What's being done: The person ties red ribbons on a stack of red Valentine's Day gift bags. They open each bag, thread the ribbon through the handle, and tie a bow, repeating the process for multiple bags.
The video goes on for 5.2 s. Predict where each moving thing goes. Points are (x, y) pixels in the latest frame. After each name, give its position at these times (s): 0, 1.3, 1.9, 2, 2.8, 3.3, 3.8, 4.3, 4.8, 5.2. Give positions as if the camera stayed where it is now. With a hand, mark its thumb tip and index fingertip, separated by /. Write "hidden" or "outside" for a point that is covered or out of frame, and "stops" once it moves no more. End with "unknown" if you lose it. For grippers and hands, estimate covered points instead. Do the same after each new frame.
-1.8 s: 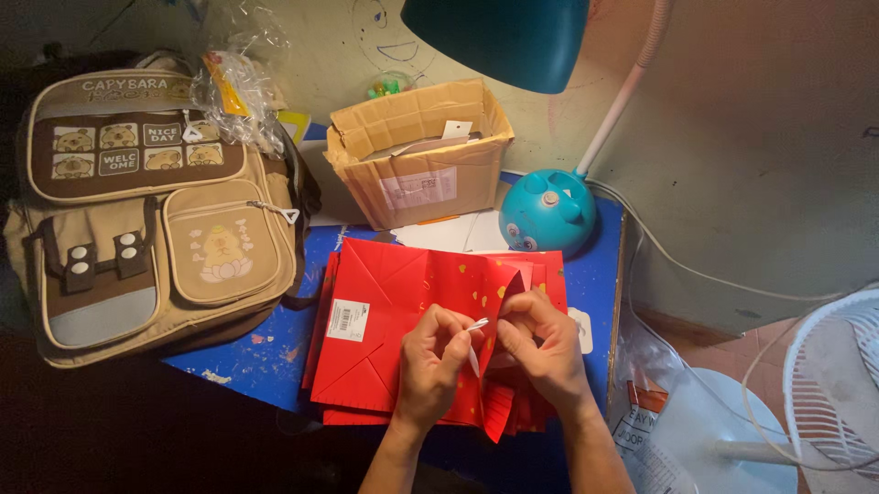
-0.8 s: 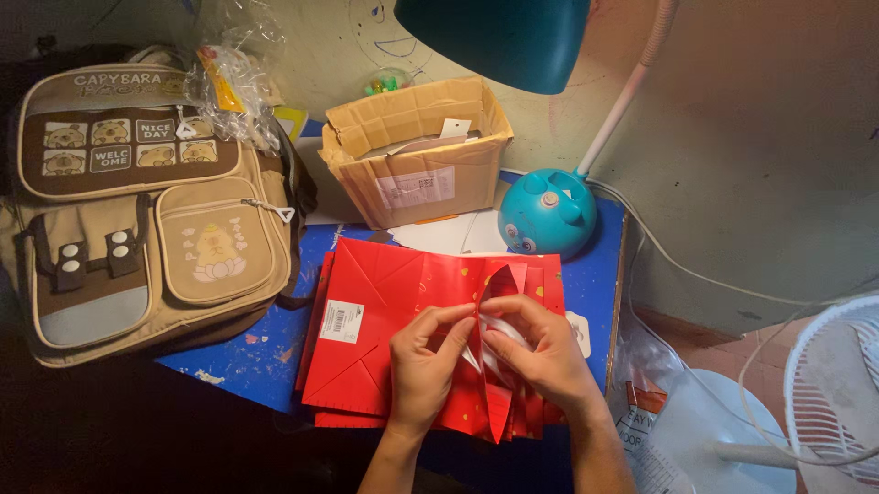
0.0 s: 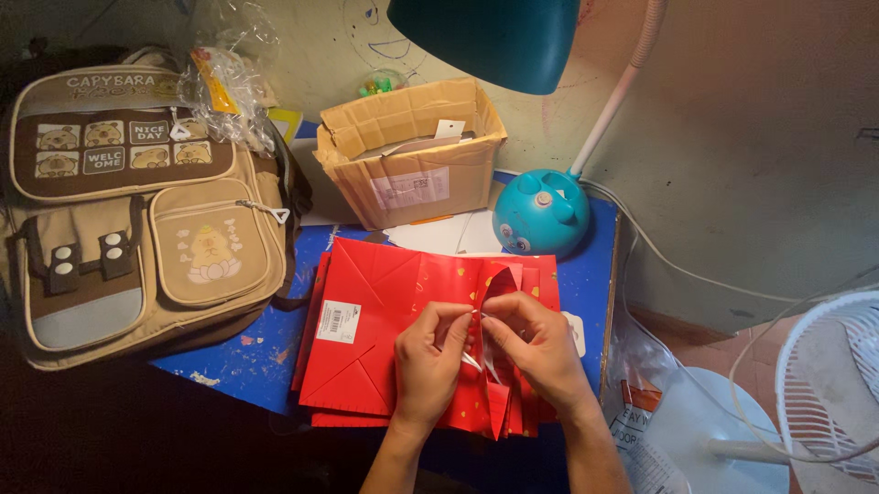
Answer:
white ribbon: (482, 349) (474, 329) (461, 333) (457, 336) (438, 339) (470, 365) (455, 337) (462, 356) (468, 355) (430, 353)
left hand: (469, 317)/(470, 313) (481, 323)/(480, 308) (486, 322)/(480, 301) (479, 320)/(478, 310) (425, 332)/(426, 288) (481, 321)/(480, 300) (474, 319)/(470, 295) (479, 317)/(478, 305) (469, 315)/(470, 310) (411, 343)/(417, 334)
right hand: (488, 324)/(485, 313) (499, 325)/(495, 305) (496, 321)/(495, 311) (494, 321)/(494, 312) (493, 322)/(491, 316) (491, 322)/(489, 312) (491, 323)/(489, 311) (500, 325)/(498, 316) (493, 318)/(492, 309) (499, 309)/(496, 298)

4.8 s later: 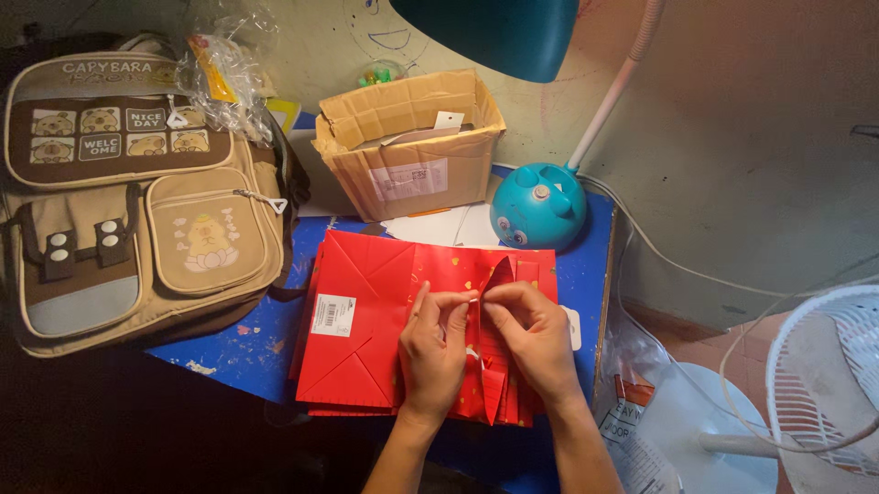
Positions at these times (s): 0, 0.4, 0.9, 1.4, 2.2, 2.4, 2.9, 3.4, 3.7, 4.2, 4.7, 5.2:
red gift bag with gold hearts: (400, 327) (398, 322) (400, 298) (391, 305) stops
white ribbon: (464, 343) (426, 339) (364, 308) (361, 321) (360, 321) (360, 322) (360, 322) (359, 322) (361, 321) (477, 320) (493, 314) (504, 327)
left hand: (465, 304)/(466, 298) (407, 329)/(413, 320) (474, 306)/(459, 305) (459, 304)/(446, 305) (475, 327)/(452, 322) (472, 326)/(453, 327) (463, 322)/(449, 324) stops
right hand: (489, 308)/(488, 299) (495, 299)/(492, 289) (493, 300)/(484, 277) (484, 343)/(471, 296) (475, 330)/(475, 320) (478, 328)/(479, 324) (469, 334)/(476, 326) (468, 335)/(474, 326) (485, 321)/(486, 307) (490, 316)/(493, 303) (495, 310)/(497, 303) (476, 323)/(483, 319)

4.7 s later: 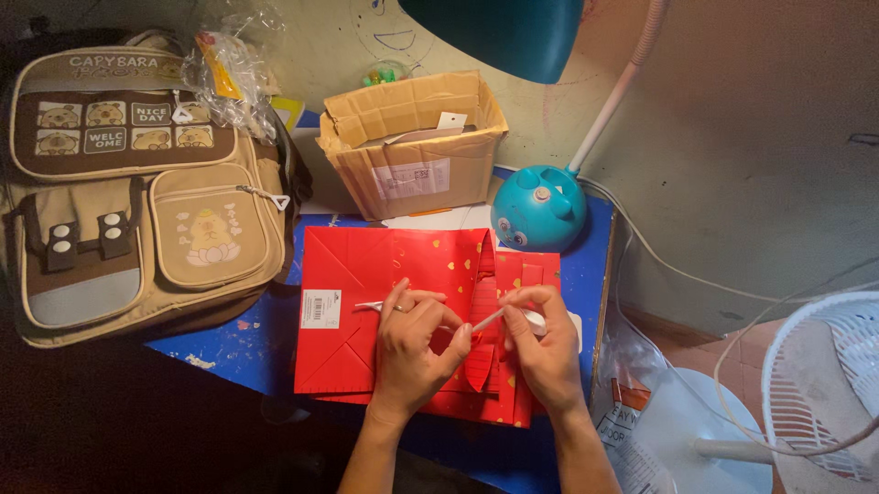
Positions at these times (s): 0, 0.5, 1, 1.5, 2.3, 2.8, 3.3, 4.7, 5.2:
red gift bag with gold hearts: (396, 312) (393, 310) (394, 310) (394, 312) (397, 311) (397, 312) (396, 311) (380, 302) (412, 297)
white ribbon: (497, 317) (508, 331) (512, 326) (510, 327) (508, 330) (507, 332) (511, 335) hidden hidden
left hand: (468, 327)/(455, 331) (466, 327)/(452, 327) (465, 326)/(452, 328) (472, 335)/(458, 325) (459, 340)/(452, 334) (459, 339)/(459, 331) (460, 335)/(458, 331) (429, 360)/(433, 345) (446, 306)/(450, 287)
right hand: (500, 313)/(502, 306) (480, 327)/(487, 322) (489, 321)/(492, 318) (484, 329)/(490, 316) (490, 334)/(493, 316) (488, 324)/(492, 322) (494, 327)/(486, 317) (503, 318)/(505, 257) (481, 307)/(491, 296)

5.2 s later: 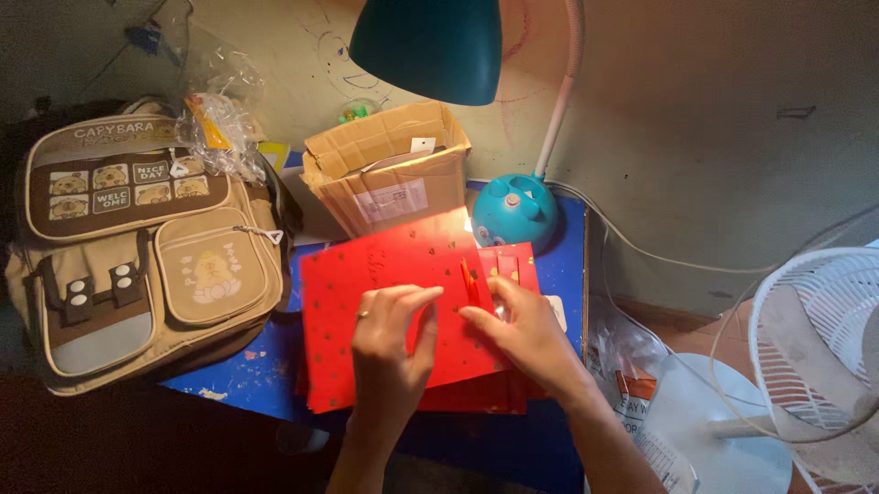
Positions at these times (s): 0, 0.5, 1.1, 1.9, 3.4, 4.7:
red gift bag with gold hearts: (401, 310) (404, 324) (392, 335) stops
red ribbon: (470, 281) (458, 303) (444, 330) (443, 317) (443, 313) (439, 320)
left hand: (431, 313)/(432, 295) (477, 291)/(459, 291) (436, 322)/(430, 323) (434, 321)/(425, 322) (428, 287)/(428, 280) (434, 288)/(433, 279)
right hand: (468, 313)/(477, 302) (491, 263)/(477, 250) (453, 314)/(452, 293) (462, 319)/(459, 312) (475, 308)/(475, 302) (470, 312)/(472, 308)

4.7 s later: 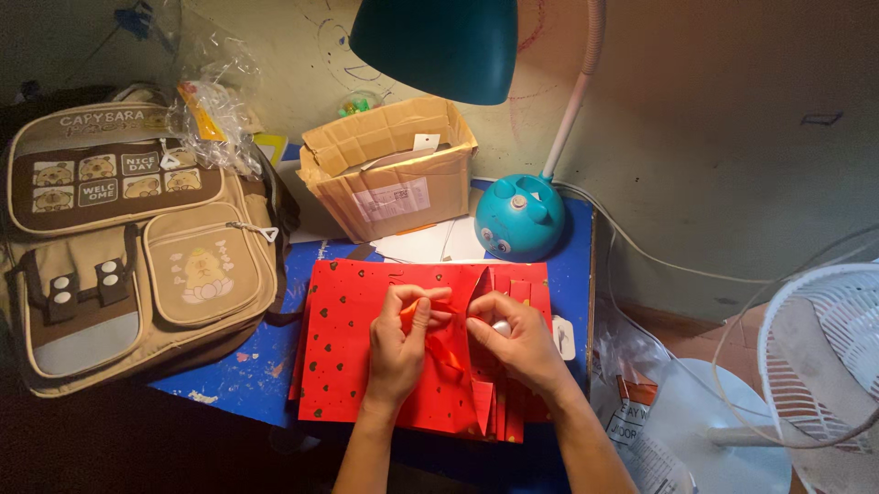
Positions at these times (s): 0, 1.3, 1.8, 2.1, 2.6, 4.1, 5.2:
red gift bag with gold hearts: (393, 346) (395, 346) (397, 346) (396, 346) (400, 346) (385, 319) (384, 320)
white ribbon: (501, 328) (505, 325) (500, 322) (498, 326) (503, 322) (494, 334) (485, 336)
red ribbon: (437, 333) (445, 331) (447, 332) (446, 333) (428, 334) (356, 336) (359, 335)
left hand: (432, 300)/(431, 290) (438, 302)/(430, 281) (448, 324)/(452, 279) (449, 326)/(456, 308) (430, 299)/(422, 294) (459, 325)/(442, 325) (477, 353)/(441, 342)
right hand: (470, 324)/(471, 320) (475, 320)/(474, 313) (475, 316)/(476, 310) (475, 320)/(477, 315) (479, 316)/(479, 310) (471, 349)/(464, 308) (468, 338)/(466, 336)

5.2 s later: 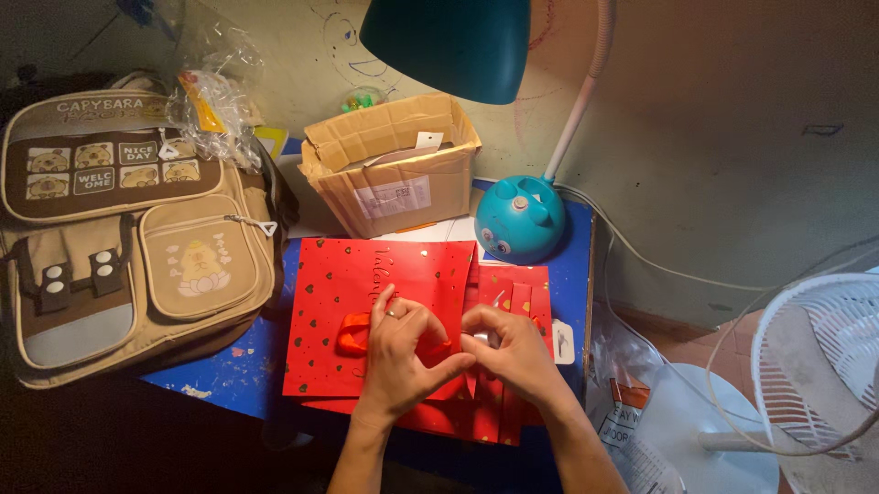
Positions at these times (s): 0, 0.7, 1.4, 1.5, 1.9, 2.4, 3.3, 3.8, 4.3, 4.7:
white ribbon: (481, 338) (519, 323) (487, 334) (485, 334) hidden hidden hidden (504, 332) (499, 333) (495, 333)
red ribbon: (354, 333) (357, 328) (462, 353) (462, 353) (466, 348) (472, 344) (505, 320) (493, 322) (481, 339) (503, 326)
left hand: (473, 355)/(437, 342) (454, 335)/(444, 338) (449, 334)/(439, 332) (449, 332)/(439, 333) (449, 329)/(437, 337) (451, 331)/(440, 336) (453, 332)/(441, 337) (454, 332)/(441, 337) (455, 334)/(439, 340) (456, 347)/(449, 339)
right hand: (464, 339)/(461, 337) (491, 312)/(489, 307) (462, 342)/(463, 321) (459, 348)/(460, 322) (458, 346)/(463, 336) (462, 344)/(465, 331) (475, 319)/(478, 310) (470, 334)/(474, 323) (458, 346)/(464, 334) (472, 330)/(477, 323)

